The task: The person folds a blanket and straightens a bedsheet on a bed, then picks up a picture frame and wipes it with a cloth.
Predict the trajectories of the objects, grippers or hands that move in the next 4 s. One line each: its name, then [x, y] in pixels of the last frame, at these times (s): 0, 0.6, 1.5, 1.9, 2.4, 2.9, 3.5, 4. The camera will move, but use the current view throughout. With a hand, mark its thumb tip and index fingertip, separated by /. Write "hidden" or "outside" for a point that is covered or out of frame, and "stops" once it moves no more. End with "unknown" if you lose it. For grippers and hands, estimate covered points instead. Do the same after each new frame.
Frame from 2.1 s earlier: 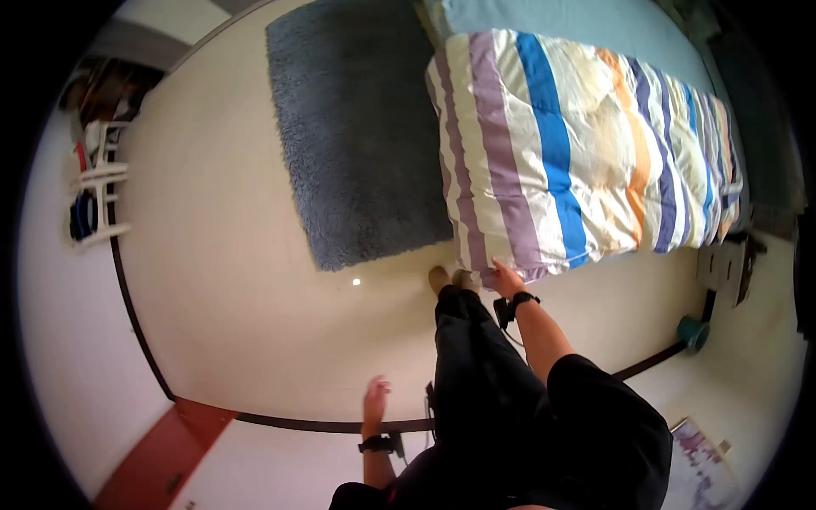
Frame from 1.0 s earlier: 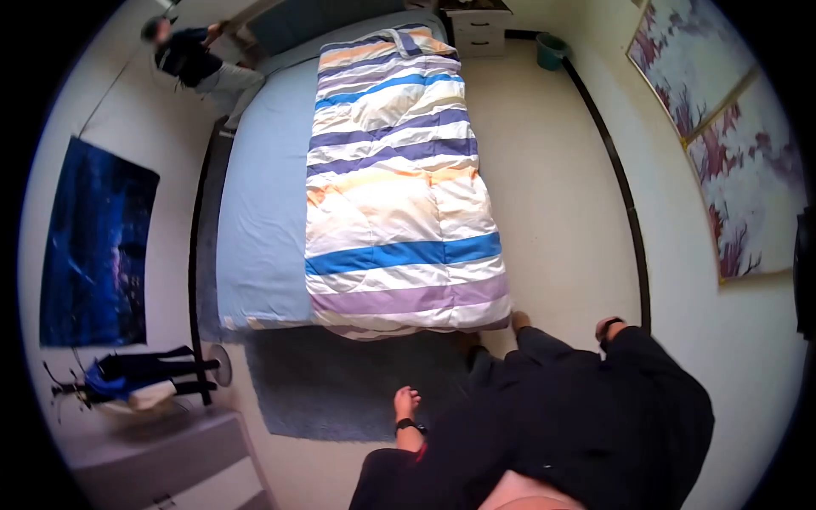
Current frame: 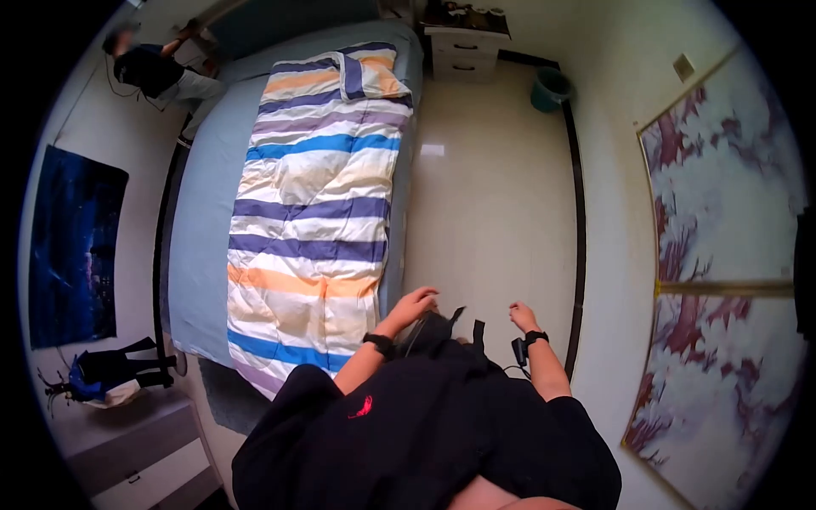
striped blanket: [312, 223] [312, 223] [297, 120] [286, 104] [279, 60] [333, 218] stops
left hand: [432, 297]/[436, 293] [367, 185]/[369, 190] [383, 125]/[385, 128] [388, 105]/[403, 114] [266, 132]/[265, 140] [445, 98]/[446, 104] [421, 126]/[420, 132] [399, 252]/[395, 253]
right hand: [511, 309]/[509, 306] [532, 183]/[531, 188] [349, 70]/[333, 77] [337, 50]/[329, 59] [284, 1]/[275, 6] [402, 36]/[404, 39] [341, 87]/[341, 92] [378, 172]/[381, 174]

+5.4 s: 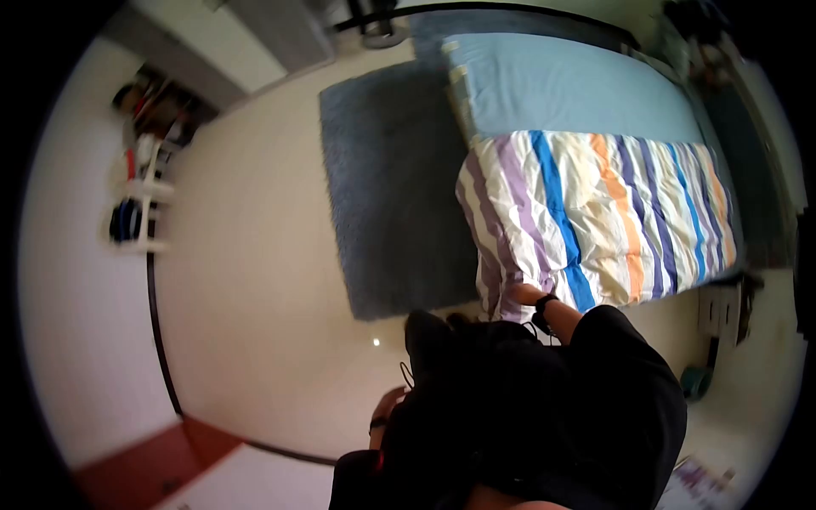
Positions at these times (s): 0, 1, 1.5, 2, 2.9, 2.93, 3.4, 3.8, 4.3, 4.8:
striped blanket: [599, 219] [618, 202] [596, 211] [578, 218] [583, 235] [583, 235] [583, 237] [587, 225] [598, 226] [614, 219]
left hand: [399, 392]/[401, 384] [446, 174]/[449, 178] [483, 153]/[478, 141] [485, 166]/[479, 166] [462, 166]/[459, 164] [463, 175]/[460, 174] [452, 188]/[450, 188] [470, 195]/[468, 197] [432, 182]/[430, 183] [508, 179]/[506, 199]
right hand: [513, 298]/[513, 296] [465, 317]/[470, 320] [473, 269]/[474, 281] [513, 316]/[497, 327] [478, 319]/[485, 338] [485, 319]/[492, 340] [507, 314]/[506, 323] [496, 321]/[502, 328] [485, 305]/[491, 311] [582, 291]/[580, 277]

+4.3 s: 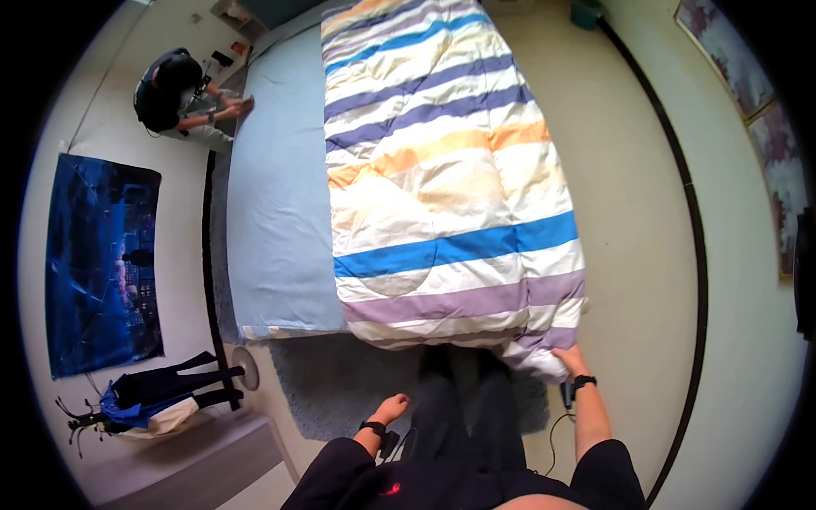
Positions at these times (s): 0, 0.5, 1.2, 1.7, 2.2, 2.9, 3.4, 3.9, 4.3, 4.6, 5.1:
striped blanket: [446, 178] [440, 178] [441, 193] [427, 239] [441, 324] [436, 193] [427, 167] [427, 167] [429, 186] [421, 181] [455, 251]
left hand: [407, 401]/[408, 399] [401, 355]/[426, 344] [394, 408]/[398, 398] [304, 466]/[299, 454] outside/[376, 509] [234, 270]/[230, 243] [372, 363]/[376, 366] [336, 302]/[352, 311] [365, 298]/[372, 300] [335, 314]/[341, 311] [393, 409]/[400, 403]
right hand: [551, 350]/[558, 336] [590, 442]/[566, 437] [564, 399]/[558, 396] outside outside [676, 218]/[659, 193] [553, 375]/[551, 383] [534, 293]/[567, 295] [529, 277]/[531, 282] [559, 294]/[560, 285] [576, 390]/[573, 381]

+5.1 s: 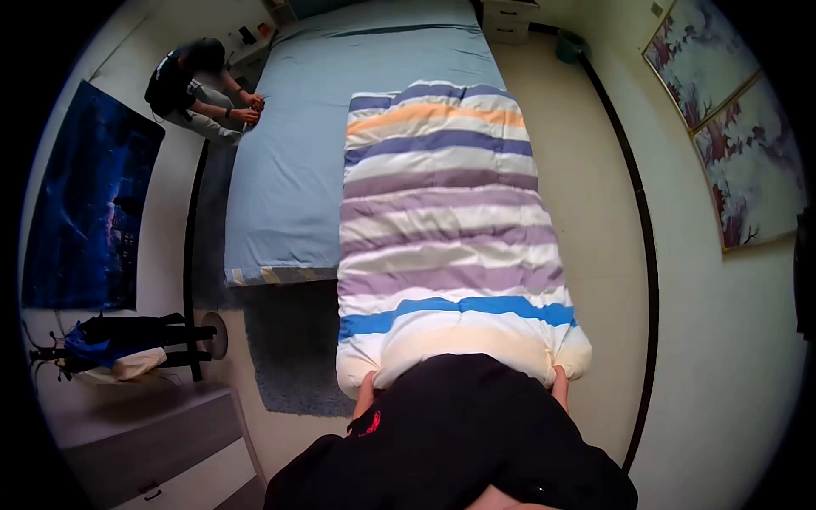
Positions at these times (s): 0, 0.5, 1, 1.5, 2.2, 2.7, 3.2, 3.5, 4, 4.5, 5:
striped blanket: [449, 229] [442, 192] [446, 166] [446, 166] [446, 166] [443, 166] [445, 174] [446, 185] [468, 159] [467, 156] [447, 163]
left hand: [373, 366]/[380, 363] [341, 197]/[347, 198] [415, 243]/[417, 232] [495, 218]/[495, 220] [575, 205]/[555, 176] [550, 185]/[526, 172] [529, 182]/[515, 191] [514, 192]/[501, 219] [526, 165]/[520, 177] [527, 173]/[522, 184] [512, 173]/[514, 181]
right hand: [557, 365]/[553, 359] [575, 188]/[568, 187] [541, 284]/[540, 285] [609, 313]/[607, 320] [635, 203]/[629, 201] [589, 134]/[582, 134] [500, 110]/[485, 96] [483, 116]/[475, 104] [509, 92]/[512, 101] [487, 77]/[483, 74] [544, 95]/[543, 94]

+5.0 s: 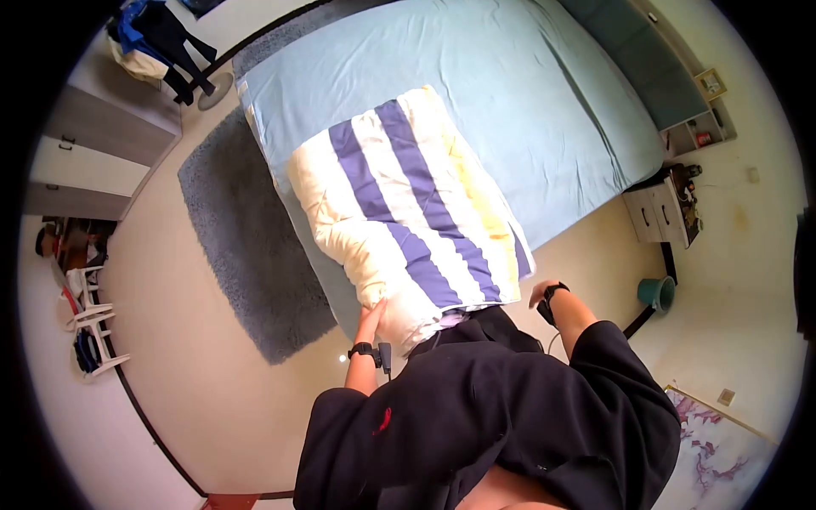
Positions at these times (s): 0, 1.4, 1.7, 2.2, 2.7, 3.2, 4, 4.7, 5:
striped blanket: [405, 217] [411, 215] [405, 230] [444, 236] [549, 320] [471, 239] [312, 159] [318, 152] [320, 157]
left hand: [384, 299]/[383, 302] [378, 302]/[378, 300] [341, 293]/[341, 294] [359, 264]/[361, 262] [528, 295]/[545, 280] [362, 236]/[362, 205] [311, 365]/[316, 367] [304, 341]/[308, 337] [299, 355]/[302, 349]
right hand: [528, 297]/[533, 293] [487, 274]/[482, 261] [455, 308]/[457, 294] [483, 342]/[482, 333] [566, 414]/[559, 405] [560, 315]/[572, 292] [427, 277]/[439, 261] [409, 176]/[419, 165] [425, 172]/[442, 165]

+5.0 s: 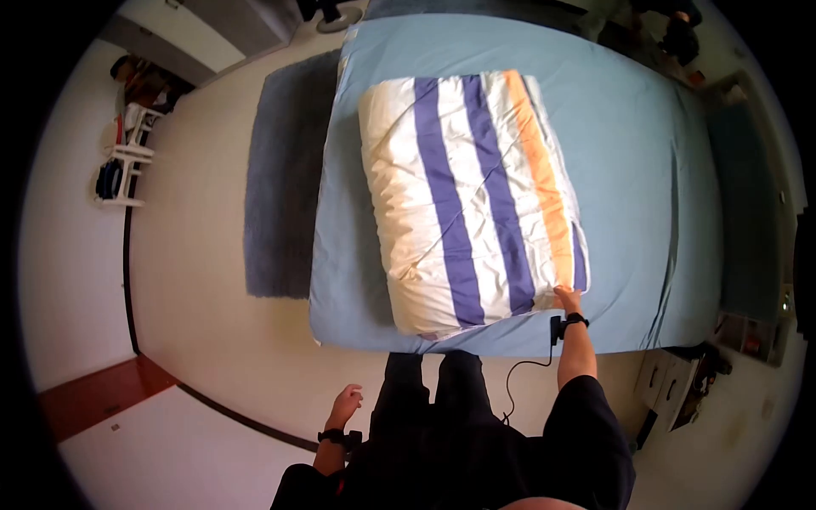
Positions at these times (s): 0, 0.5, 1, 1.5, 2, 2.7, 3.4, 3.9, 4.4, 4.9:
striped blanket: [474, 204] [433, 201] [349, 224] [374, 226] [403, 231] [369, 221] [386, 222] [399, 213] [470, 200] [502, 202]
left hand: [358, 395]/[361, 388] [323, 380]/[324, 373] [246, 307]/[275, 303] [266, 316]/[276, 309] [259, 353]/[255, 331] [233, 338]/[232, 318] [235, 317]/[233, 295] [274, 309]/[262, 270] [418, 339]/[424, 319] [397, 349]/[390, 349]
right hand: [555, 288]/[568, 287] [436, 261]/[438, 253] [278, 373]/[272, 365] [273, 351]/[267, 339] [413, 293]/[439, 271] [277, 223]/[289, 201] [436, 351]/[437, 344] [289, 348]/[314, 294] [593, 258]/[580, 250] [553, 329]/[549, 331]

